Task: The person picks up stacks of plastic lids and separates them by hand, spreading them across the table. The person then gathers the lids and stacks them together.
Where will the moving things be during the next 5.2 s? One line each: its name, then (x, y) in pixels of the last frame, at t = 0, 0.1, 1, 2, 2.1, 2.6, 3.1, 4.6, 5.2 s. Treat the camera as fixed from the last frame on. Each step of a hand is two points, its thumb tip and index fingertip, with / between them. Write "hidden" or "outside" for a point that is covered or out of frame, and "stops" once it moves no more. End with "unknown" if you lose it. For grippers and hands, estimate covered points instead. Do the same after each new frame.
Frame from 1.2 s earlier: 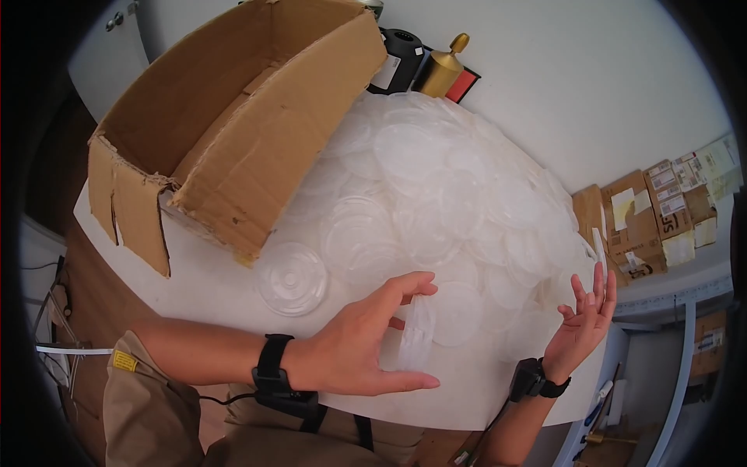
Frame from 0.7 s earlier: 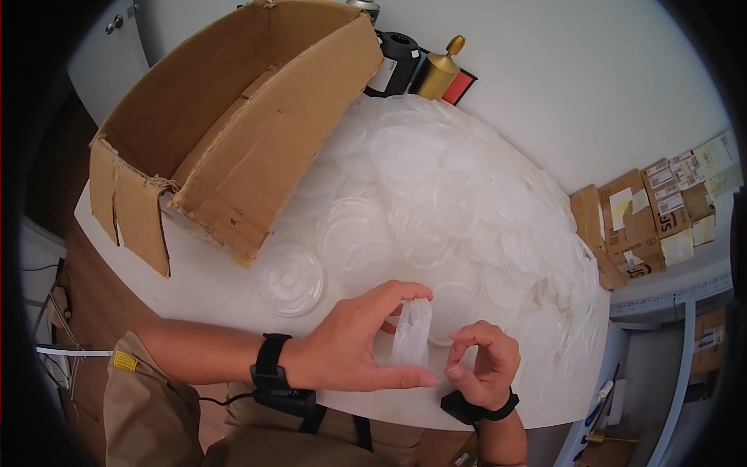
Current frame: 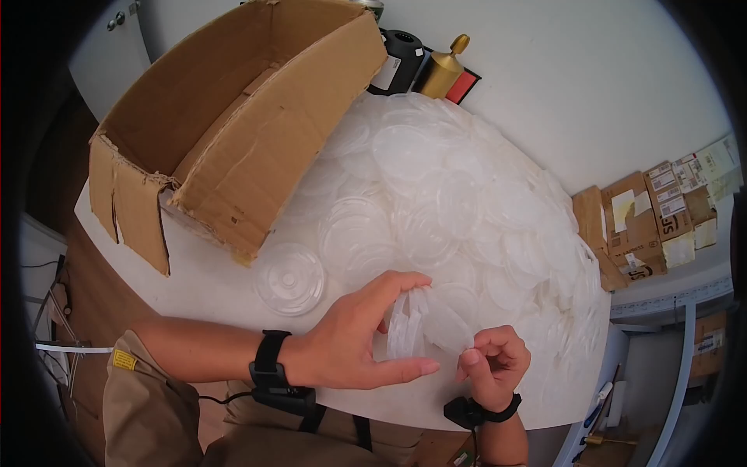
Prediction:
stack of clear plastic lids: (405, 325) (407, 326) (407, 330) (413, 338) (410, 334) (400, 325) (392, 329) (391, 325) (406, 345)
clear plastic lid: (447, 322) (457, 313) (469, 356) hidden hidden hidden hidden hidden hidden
clear plastic lid: hidden hidden hidden hidden hidden (440, 321) (459, 310) hidden hidden
left hand: (419, 369)/(427, 287) (420, 370)/(430, 286) (422, 373)/(432, 290) (425, 384)/(431, 300) (425, 382)/(432, 296) (422, 368)/(419, 285) (407, 353)/(427, 294) (397, 326)/(431, 285) (399, 331)/(429, 287)
right hand: (458, 355)/(464, 351) (484, 337)/(487, 334) (491, 340)/(492, 335) (420, 379)/(423, 367) (426, 373)/(426, 366) (464, 347)/(466, 343) (503, 317)/(494, 315) (485, 317)/(541, 268) (423, 354)/(439, 312)

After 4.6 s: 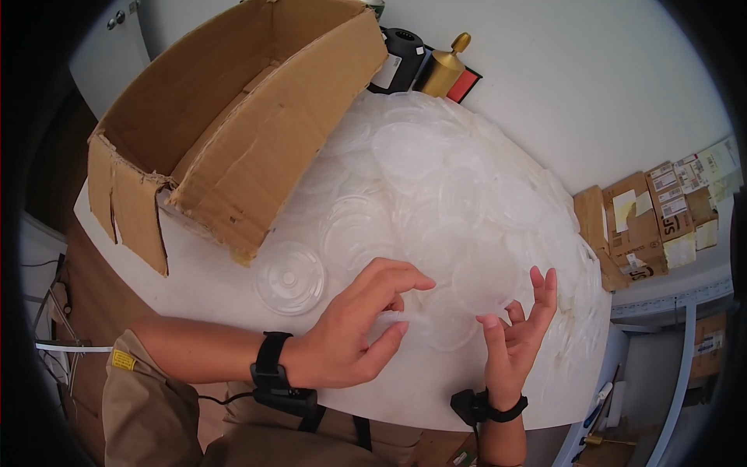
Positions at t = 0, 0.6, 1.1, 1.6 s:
stack of clear plastic lids: (391, 325) (406, 345) (435, 335) (436, 350)
left hand: (397, 325)/(431, 284) (398, 330)/(429, 286) (407, 339)/(415, 321) (415, 366)/(404, 367)
right hand: (485, 317)/(542, 268) (423, 354)/(439, 312) (459, 338)/(459, 323) (454, 341)/(453, 324)

